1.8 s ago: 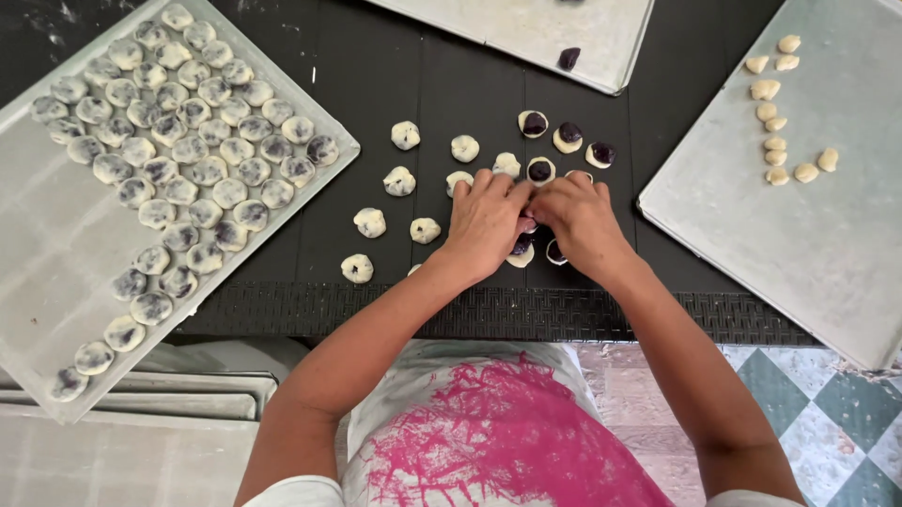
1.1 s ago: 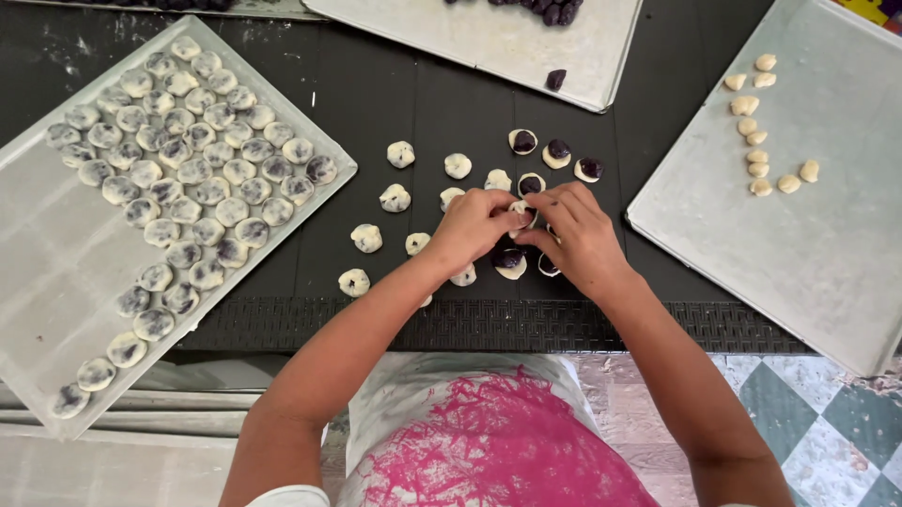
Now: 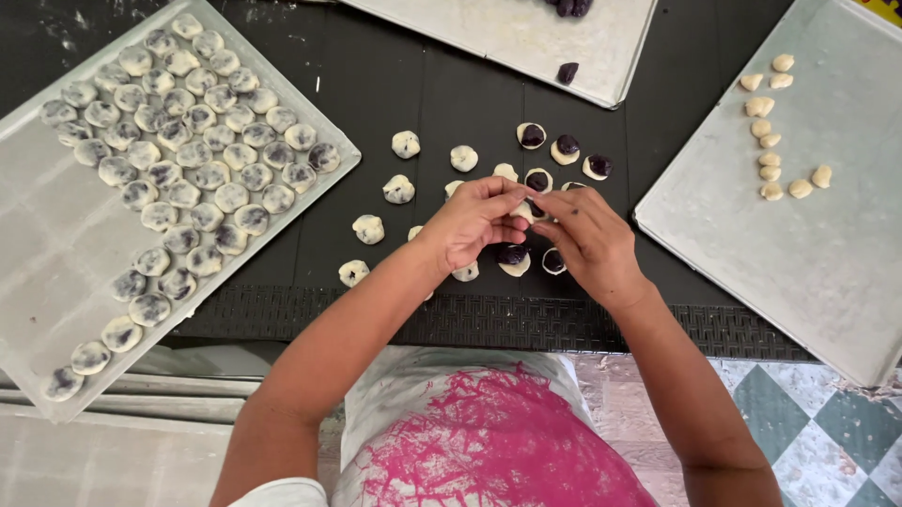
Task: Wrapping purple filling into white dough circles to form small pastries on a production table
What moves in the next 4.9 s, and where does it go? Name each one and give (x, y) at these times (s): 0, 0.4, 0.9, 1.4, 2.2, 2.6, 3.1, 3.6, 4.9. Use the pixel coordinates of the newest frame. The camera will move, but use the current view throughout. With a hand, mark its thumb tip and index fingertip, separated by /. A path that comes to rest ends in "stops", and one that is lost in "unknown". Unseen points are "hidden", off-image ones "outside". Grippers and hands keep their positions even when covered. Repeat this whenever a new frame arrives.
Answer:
white dough pastry with purple filling: (523, 211) (540, 214) (539, 213) (552, 205) (531, 209) (523, 210) stops
left hand: (525, 193)/(533, 193) (543, 197)/(548, 200) (543, 194)/(548, 190) (551, 189)/(554, 181) (531, 212)/(548, 177) (520, 208)/(514, 201) (513, 231)/(511, 196) (502, 190)/(509, 176) (524, 272)/(529, 258)
right hand: (532, 223)/(534, 198) (547, 222)/(549, 207) (544, 230)/(548, 212) (557, 222)/(574, 188) (528, 206)/(533, 207) (523, 223)/(536, 216) (535, 212)/(537, 198) (512, 168)/(528, 154) (560, 254)/(564, 245)

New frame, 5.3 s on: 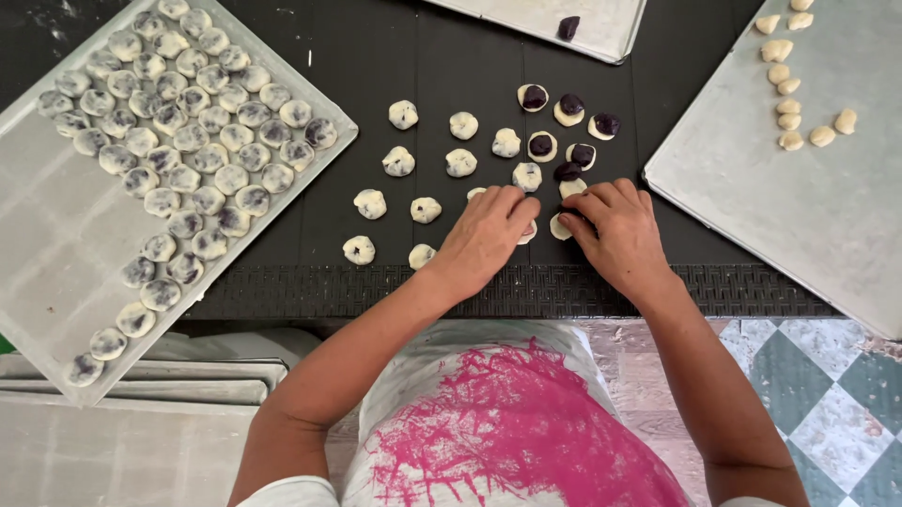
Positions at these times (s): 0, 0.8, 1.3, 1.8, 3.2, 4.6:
left hand: (537, 226)/(533, 214) (520, 241)/(514, 211) (524, 239)/(518, 230) (528, 213)/(530, 203) (452, 221)/(446, 172) (590, 234)/(576, 224)
right hand: (565, 217)/(567, 205) (518, 241)/(523, 245) (523, 249)/(523, 223) (537, 247)/(548, 211) (465, 226)/(466, 158) (574, 242)/(575, 228)

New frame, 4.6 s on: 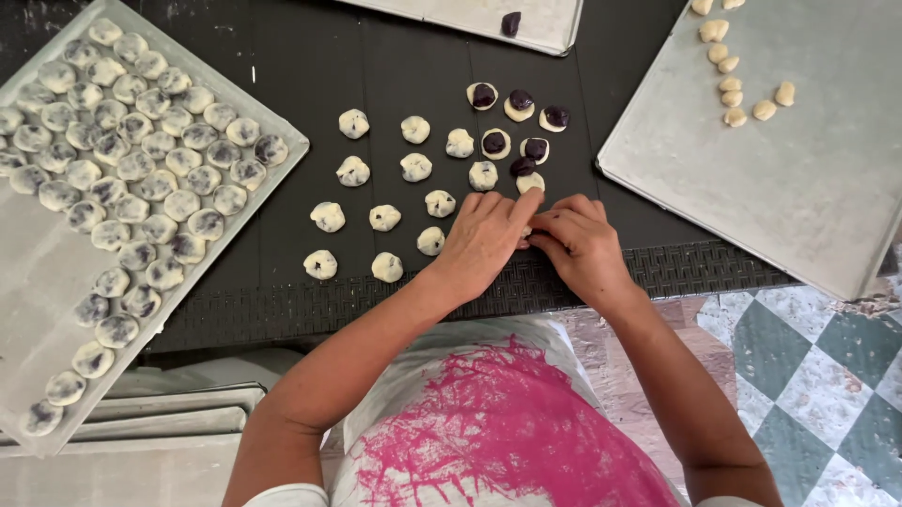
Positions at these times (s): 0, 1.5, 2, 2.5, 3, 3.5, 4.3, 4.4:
white dough pastry with purple filling: (526, 238) hidden (513, 217) (515, 221) (516, 215) (524, 239) stops
white dough pastry with purple filling: (559, 231) (559, 231) (559, 231) (559, 231) (559, 231) (559, 231) (584, 229) (580, 237)
left hand: (542, 228)/(530, 220) (506, 212)/(523, 175) (513, 220)/(499, 204) (507, 227)/(512, 205) (511, 213)/(512, 213) (490, 186)/(481, 189) (598, 241)/(575, 227) (587, 239)/(567, 231)
right hand: (531, 237)/(530, 223) (512, 220)/(519, 210) (520, 230)/(528, 215) (517, 218)/(522, 213) (519, 218)/(521, 213) (489, 161)/(486, 107) (590, 243)/(592, 215) (574, 249)/(579, 223)

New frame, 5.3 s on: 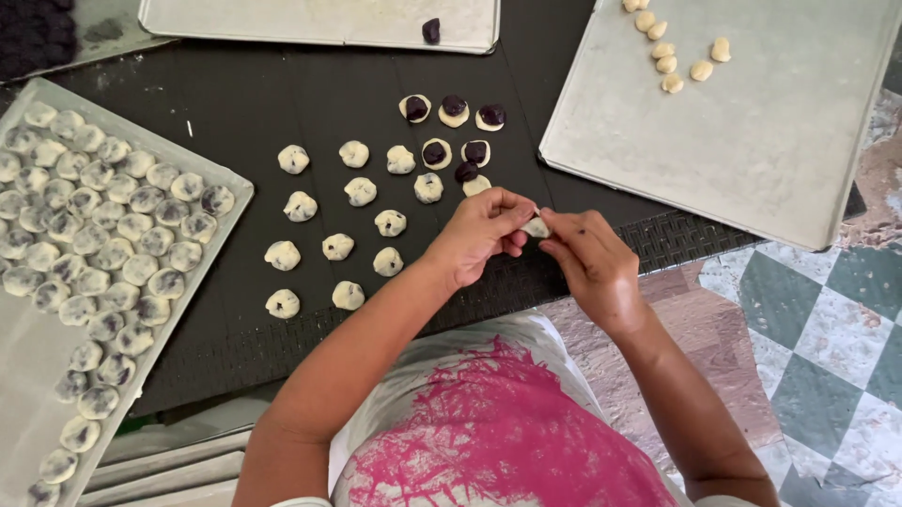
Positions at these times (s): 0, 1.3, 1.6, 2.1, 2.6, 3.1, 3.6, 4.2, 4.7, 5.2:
white dough pastry with purple filling: (433, 258) (433, 258) (433, 258) (445, 261) (221, 359) outside (20, 452) (32, 436) (37, 443) hidden
white dough pastry with purple filling: (534, 225) (525, 228) (528, 224) (513, 238) (560, 292) (74, 422) (57, 403) (60, 403) (43, 423) hidden
left hand: (532, 210)/(533, 207) (521, 223)/(517, 222) (527, 226)/(517, 232) (458, 238)/(440, 224) (464, 312)/(459, 304) outside (5, 441)/outside (20, 426)/(19, 431) (48, 436)/(25, 432) (44, 437)/(14, 439)
right hand: (539, 239)/(541, 218) (529, 225)/(533, 222) (534, 230)/(538, 226) (469, 200)/(469, 140) (551, 290)/(575, 280) (81, 428)/(71, 413) (52, 401)/(40, 390) (48, 404)/(34, 404) (49, 431)/(17, 431) (71, 501)/(10, 443)

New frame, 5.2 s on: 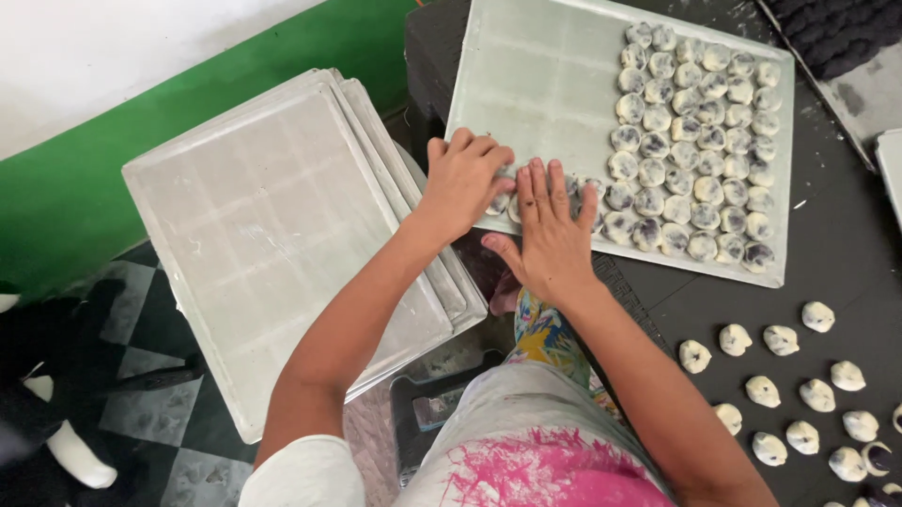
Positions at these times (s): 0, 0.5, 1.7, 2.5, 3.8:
white dough pastry with purple filling: (693, 356) (693, 356) (690, 343) (575, 152) (592, 163)
white dough pastry with purple filling: (734, 339) (734, 339) (710, 319) (595, 157) hidden
left hand: (513, 185)/(510, 164) (471, 195)/(472, 171) (699, 347)/(696, 328) (583, 151)/(576, 140) (582, 170)/(602, 145)
right hand: (482, 239)/(523, 172) (451, 246)/(492, 169) (706, 322)/(712, 303) (591, 151)/(598, 142) (597, 194)/(631, 146)

